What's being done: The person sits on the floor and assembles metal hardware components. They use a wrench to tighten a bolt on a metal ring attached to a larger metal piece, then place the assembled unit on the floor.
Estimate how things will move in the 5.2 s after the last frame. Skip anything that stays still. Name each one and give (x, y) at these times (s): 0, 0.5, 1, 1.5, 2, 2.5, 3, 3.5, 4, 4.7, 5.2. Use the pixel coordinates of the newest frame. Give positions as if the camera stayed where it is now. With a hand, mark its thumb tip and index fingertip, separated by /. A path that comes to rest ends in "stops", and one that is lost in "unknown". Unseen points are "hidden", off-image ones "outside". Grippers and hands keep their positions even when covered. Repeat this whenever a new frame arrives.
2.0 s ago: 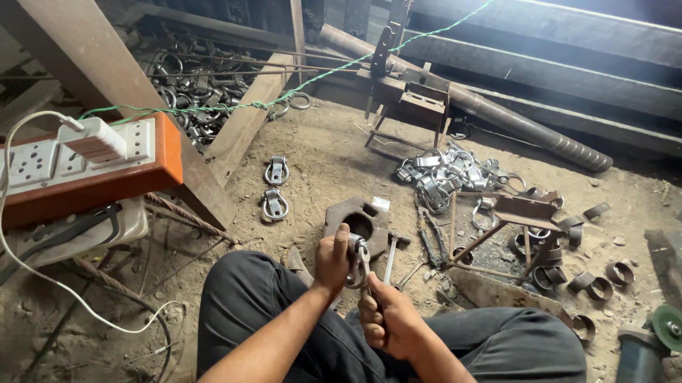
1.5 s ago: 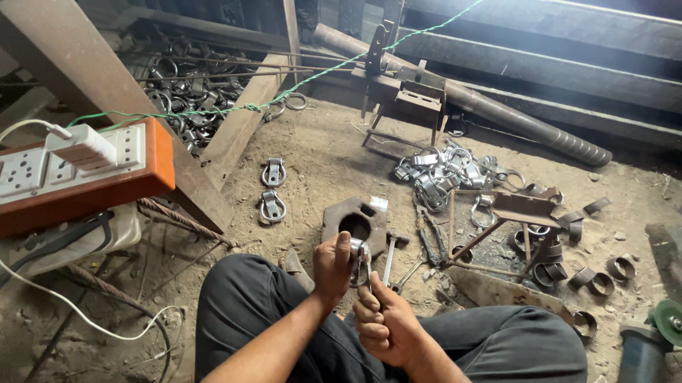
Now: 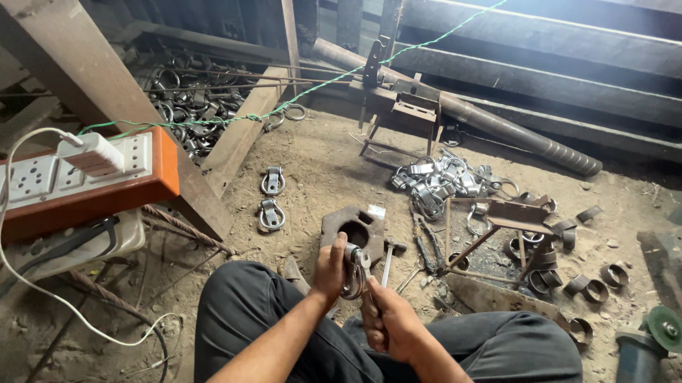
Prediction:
shiny metal ring and clamp assembly: (352, 271) (353, 271) (353, 288) (353, 272) (355, 270) (355, 272) (354, 286) (353, 273) (353, 278) (350, 289) (353, 280)
open-ended steel wrench: (368, 279) (367, 279) (385, 286) (371, 276) (368, 280) (370, 278) (381, 285) (367, 276) (369, 278) (380, 286) (369, 279)
left hand: (339, 236)/(357, 261) (340, 237)/(351, 267) (367, 247)/(369, 285) (344, 235)/(358, 259) (341, 239)/(358, 262) (342, 235)/(361, 261) (361, 245)/(366, 280) (340, 235)/(358, 256) (342, 237)/(358, 256) (360, 249)/(365, 277) (348, 240)/(360, 261)
right hand: (374, 278)/(377, 310) (375, 278)/(378, 312) (387, 292)/(413, 310) (378, 276)/(383, 315) (376, 276)/(380, 312) (376, 277)/(384, 312) (383, 287)/(399, 306) (372, 276)/(377, 315) (377, 278)/(385, 321) (378, 291)/(400, 311) (371, 281)/(383, 310)

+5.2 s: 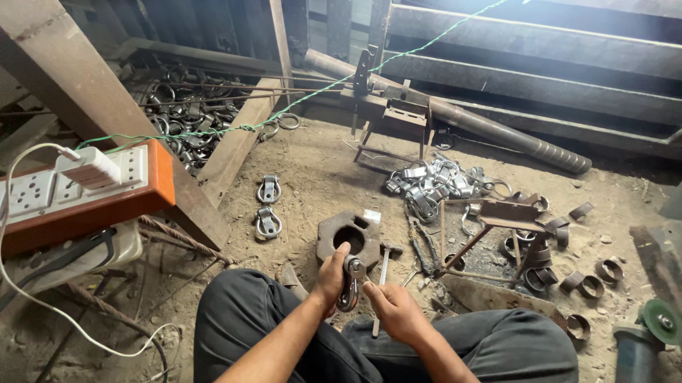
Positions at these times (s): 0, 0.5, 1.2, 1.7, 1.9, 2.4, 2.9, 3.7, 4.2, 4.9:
open-ended steel wrench: (365, 282) (365, 280) (362, 284) (362, 284) (362, 284) (363, 284) (361, 285) (356, 291) (362, 287) (378, 288)
left hand: (343, 245)/(356, 265) (338, 243)/(354, 264) (337, 244)/(348, 267) (338, 244)/(345, 269) (339, 244)/(347, 268) (338, 244)/(353, 265) (335, 244)/(347, 266) (330, 245)/(340, 270) (331, 243)/(344, 271) (357, 248)/(361, 277)
right hand: (367, 284)/(380, 313) (373, 279)/(378, 313) (371, 279)/(374, 316) (370, 280)/(377, 322) (370, 280)/(376, 321) (371, 279)/(374, 314) (368, 282)/(377, 324) (364, 286)/(364, 322) (369, 286)/(369, 321) (381, 297)/(400, 309)

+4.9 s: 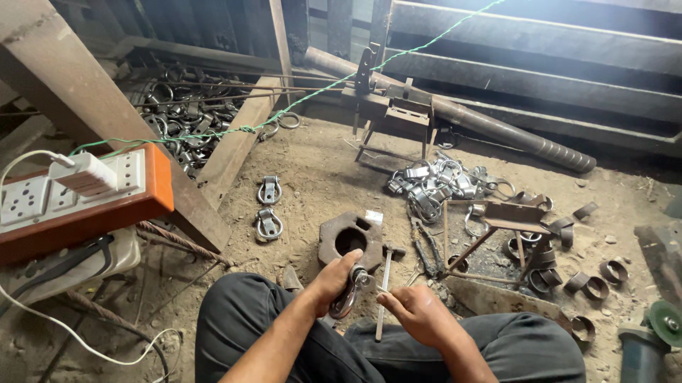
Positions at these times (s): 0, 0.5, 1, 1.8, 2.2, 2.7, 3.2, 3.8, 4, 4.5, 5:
shiny metal ring and clamp assembly: (347, 293) (350, 281) (349, 276) (350, 276) (350, 276) (351, 279) (349, 287) (349, 280) (350, 281) (352, 276) (349, 291)
open-ended steel wrench: (379, 289) (364, 285) (363, 288) (362, 292) (361, 291) (365, 285) (372, 282) (390, 271) (370, 281) (365, 287) (377, 285)
left hand: (358, 249)/(362, 278) (342, 241)/(353, 266) (336, 243)/(344, 270) (333, 247)/(346, 269) (335, 248)/(347, 271) (336, 243)/(350, 266) (346, 242)/(361, 270) (339, 238)/(353, 264) (338, 241)/(357, 265) (338, 248)/(345, 269) (355, 250)/(366, 281)
right hand: (382, 299)/(401, 311) (372, 287)/(377, 321) (372, 285)/(370, 321) (369, 287)/(368, 323) (368, 289)/(367, 325) (372, 284)/(376, 319) (373, 285)/(388, 315) (396, 275)/(400, 308) (377, 282)/(383, 320) (372, 284)/(375, 320) (376, 289)/(400, 308)

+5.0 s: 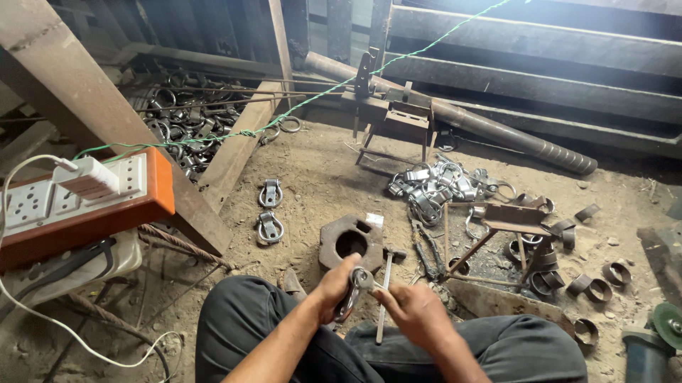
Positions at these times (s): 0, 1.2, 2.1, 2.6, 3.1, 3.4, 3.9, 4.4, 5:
shiny metal ring and clamp assembly: (350, 295) (350, 290) (363, 293) stops
open-ended steel wrench: (377, 288) (374, 285) (387, 275) stops
left hand: (355, 254)/(366, 285) (347, 250)/(362, 273) (362, 255)/(366, 282) (361, 256)/(363, 283) (363, 256)/(365, 284) (364, 257)/(365, 283) stops
right hand: (376, 292)/(400, 312) (373, 290)/(384, 303) (378, 282)/(378, 288) (370, 286)/(375, 282) stops

